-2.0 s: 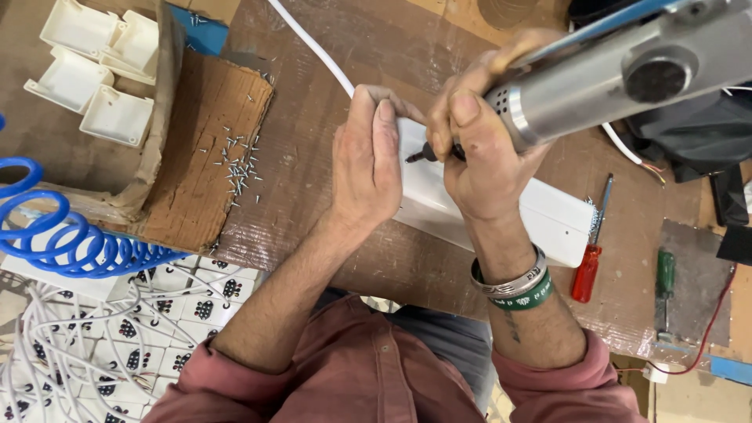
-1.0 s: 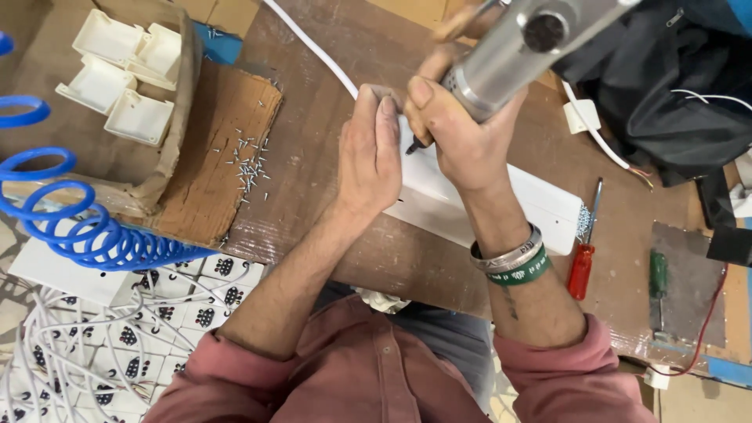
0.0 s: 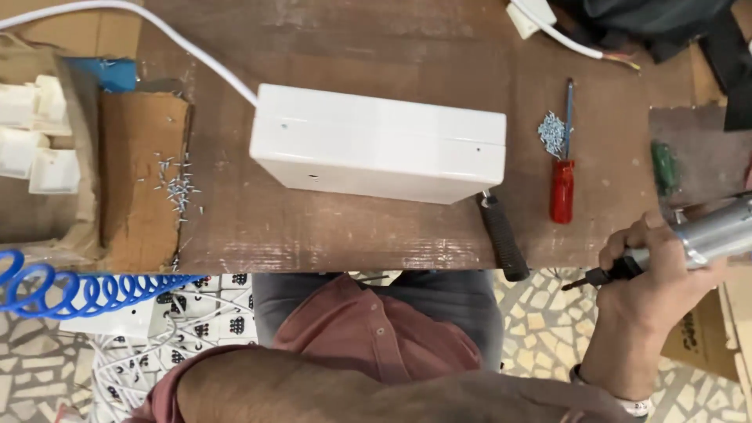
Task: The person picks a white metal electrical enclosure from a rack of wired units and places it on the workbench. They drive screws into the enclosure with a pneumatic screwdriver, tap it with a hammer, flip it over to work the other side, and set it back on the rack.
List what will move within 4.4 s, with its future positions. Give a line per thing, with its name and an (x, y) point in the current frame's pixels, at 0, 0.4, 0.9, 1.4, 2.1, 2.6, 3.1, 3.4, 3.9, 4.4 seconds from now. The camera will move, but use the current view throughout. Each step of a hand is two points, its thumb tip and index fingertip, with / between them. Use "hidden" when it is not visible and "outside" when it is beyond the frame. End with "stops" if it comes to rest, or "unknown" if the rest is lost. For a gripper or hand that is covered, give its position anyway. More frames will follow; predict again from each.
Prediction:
silver pneumatic screwdriver: (687, 243) (703, 220) (633, 208) stops
red-headed hammer with black grip: (499, 229) (499, 229) (499, 229) (538, 207) (190, 203) (229, 189) (213, 180) (217, 171) (517, 291) (506, 264)
left hand: outside/(630, 365) (547, 285)/(551, 212) (485, 208)/(450, 114) (496, 197)/(471, 111) (201, 215)/(231, 224) (239, 196)/(246, 213) (241, 193)/(241, 217) (248, 196)/(257, 218) (456, 308)/(454, 280) (465, 214)/(445, 117)
right hand: (655, 217)/(676, 209) (653, 228)/(683, 221) (529, 207)/(558, 185) (521, 213)/(540, 197) (409, 189)/(444, 105) (405, 188)/(440, 110) (402, 187)/(440, 108) (414, 175)/(460, 104) (501, 291)/(469, 275) (497, 272)/(478, 294)

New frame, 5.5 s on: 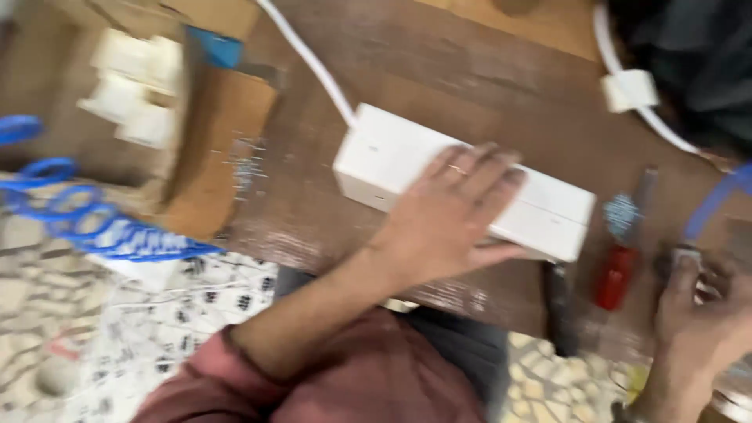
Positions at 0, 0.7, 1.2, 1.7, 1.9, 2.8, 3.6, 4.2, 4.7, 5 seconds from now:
white metal enclosure with cable: (461, 186) (412, 180) (419, 176) (419, 172) (418, 170) (413, 169) (417, 168) (420, 177) (428, 173) (426, 173)
green-handled screwdriver: hidden outside outside (671, 199) (648, 215) (619, 191) (639, 178) (632, 217) (709, 194) (690, 193)
left hand: (521, 257)/(514, 174) (501, 245)/(480, 171) (511, 248)/(495, 156) (516, 244)/(495, 161) (513, 246)/(493, 162) (524, 244)/(503, 163) (521, 249)/(510, 168) (516, 255)/(516, 166) (531, 248)/(516, 157) (530, 248)/(516, 156)
right hand: (686, 268)/(699, 267) outside outside/(732, 254) outside/(647, 236) outside/(621, 254) (746, 191)/(604, 234) outside/(611, 228) outside/(619, 244) outside/(711, 217) outside/(676, 216)

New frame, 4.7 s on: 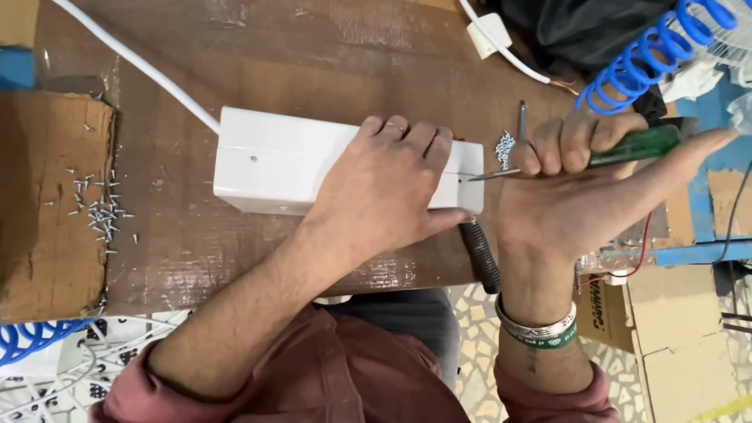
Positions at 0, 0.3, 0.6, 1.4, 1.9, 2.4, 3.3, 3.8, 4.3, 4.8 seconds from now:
red-headed hammer with black grip: (477, 247) (477, 247) (477, 247) (477, 247) (477, 247) (477, 247) (477, 247) (477, 247) (562, 175) (610, 155)
green-handled screwdriver: (605, 154) (591, 158) (576, 170) (573, 141) (562, 161) (578, 135) (587, 170) (532, 128) (524, 121) (521, 121)
left hand: (460, 221)/(432, 133) (459, 222)/(433, 132) (458, 226)/(431, 133) (462, 228)/(430, 135) (455, 229)/(433, 136) (460, 228)/(434, 136) (463, 226)/(434, 131) (513, 168)/(510, 162) stops
right hand: (722, 155)/(607, 172) (705, 164)/(580, 174) (681, 163)/(607, 161) (652, 130)/(586, 132) (648, 152)/(575, 138) (625, 133)/(645, 74) (730, 151)/(614, 158) (672, 117)/(579, 95) (550, 210)/(576, 192) (703, 138)/(747, 127)

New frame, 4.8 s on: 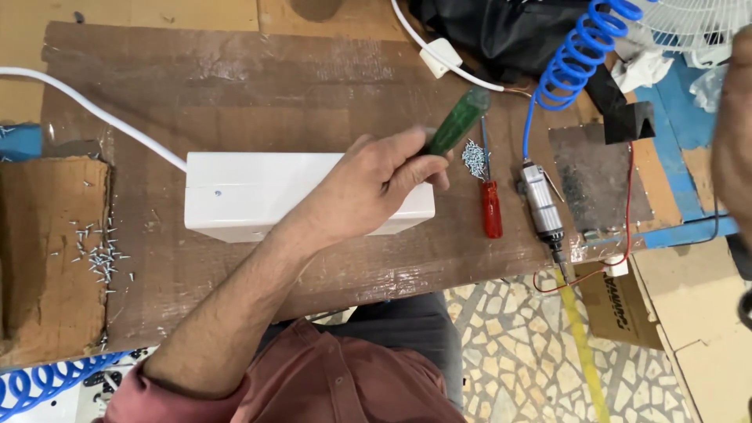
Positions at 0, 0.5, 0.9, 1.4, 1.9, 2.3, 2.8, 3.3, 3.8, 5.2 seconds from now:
red-headed hammer with black grip: (544, 144) (586, 113) (628, 82) (443, 213) (441, 240) stops
green-handled screwdriver: (452, 127) (448, 124) (446, 121) (390, 70) (337, 103) (310, 110) (354, 139) stops
left hand: (441, 163)/(438, 164) (437, 160)/(435, 163) (433, 158)/(433, 160) (396, 110)/(402, 101) (317, 109)/(318, 104) (294, 122)/(282, 118) (404, 173)/(370, 111) (411, 233)/(390, 156) stops
right hand: (622, 117)/(655, 101) (628, 94)/(650, 73) (588, 124)/(605, 113) (433, 214)/(447, 197) (479, 185)/(484, 176) (463, 158)/(463, 152) (483, 148)/(485, 140) (435, 195)/(430, 186) (431, 196)/(427, 187) (428, 197)/(429, 185)

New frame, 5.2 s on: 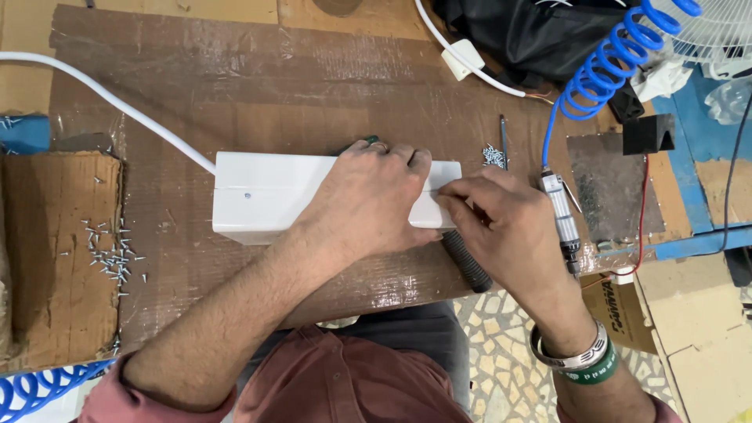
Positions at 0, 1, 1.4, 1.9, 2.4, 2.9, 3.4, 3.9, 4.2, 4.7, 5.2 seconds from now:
white metal enclosure with cable: (336, 197) (330, 193) (326, 188) (323, 193) (323, 194) (319, 194) (322, 191) (316, 190) (317, 192) (319, 194) (331, 203)
silver pneumatic screwdriver: (560, 215) (560, 215) (560, 198) (618, 147) (553, 68) (538, 72) (512, 88) (501, 112) (509, 101) (512, 101) (552, 176)
small silver screw: (434, 193) (428, 186) (428, 186) (426, 187) stops
left hand: (430, 239)/(407, 160) (420, 230)/(399, 152) (433, 227)/(414, 140) (429, 202)/(421, 180) (415, 197)/(418, 187) (412, 196)/(418, 184) (424, 230)/(396, 173) (427, 227)/(396, 168) (427, 228)/(398, 172) (424, 231)/(399, 165) (352, 240)/(323, 155)
right hand: (447, 201)/(449, 189) (431, 200)/(444, 184) (538, 208)/(574, 195) (613, 139)/(579, 132) (468, 101)/(474, 64) (454, 119)/(452, 72) (420, 165)/(414, 112) (414, 178)/(409, 129) (423, 173)/(429, 133) (420, 158)/(423, 103) (532, 193)/(568, 175)

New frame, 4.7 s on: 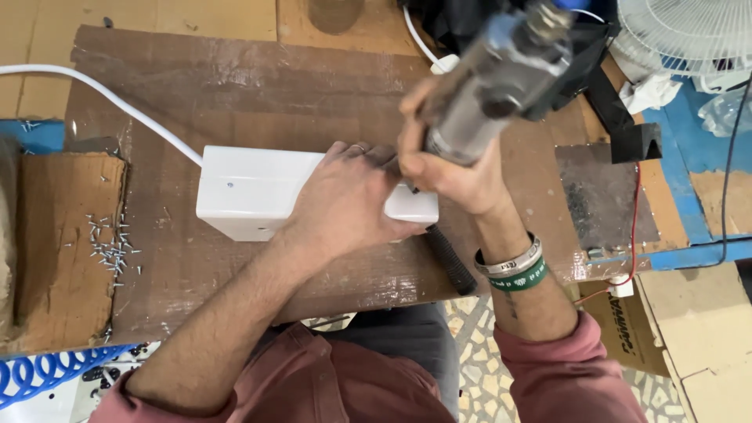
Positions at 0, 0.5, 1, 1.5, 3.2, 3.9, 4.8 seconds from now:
white metal enclosure with cable: (317, 193) (328, 200) (318, 258) (343, 248) outside outside outside
silver pneumatic screwdriver: (488, 100) (549, 183) (536, 234) (536, 234) hidden hidden hidden
left hand: (419, 232)/(397, 168) (348, 238)/(321, 155) (170, 269)/(174, 245) (246, 315)/(218, 219) unknown
right hand: (408, 156)/(413, 105) (530, 200)/(566, 183) (455, 226)/(396, 242) (392, 296)/(398, 250) outside outside (73, 414)/(26, 413)

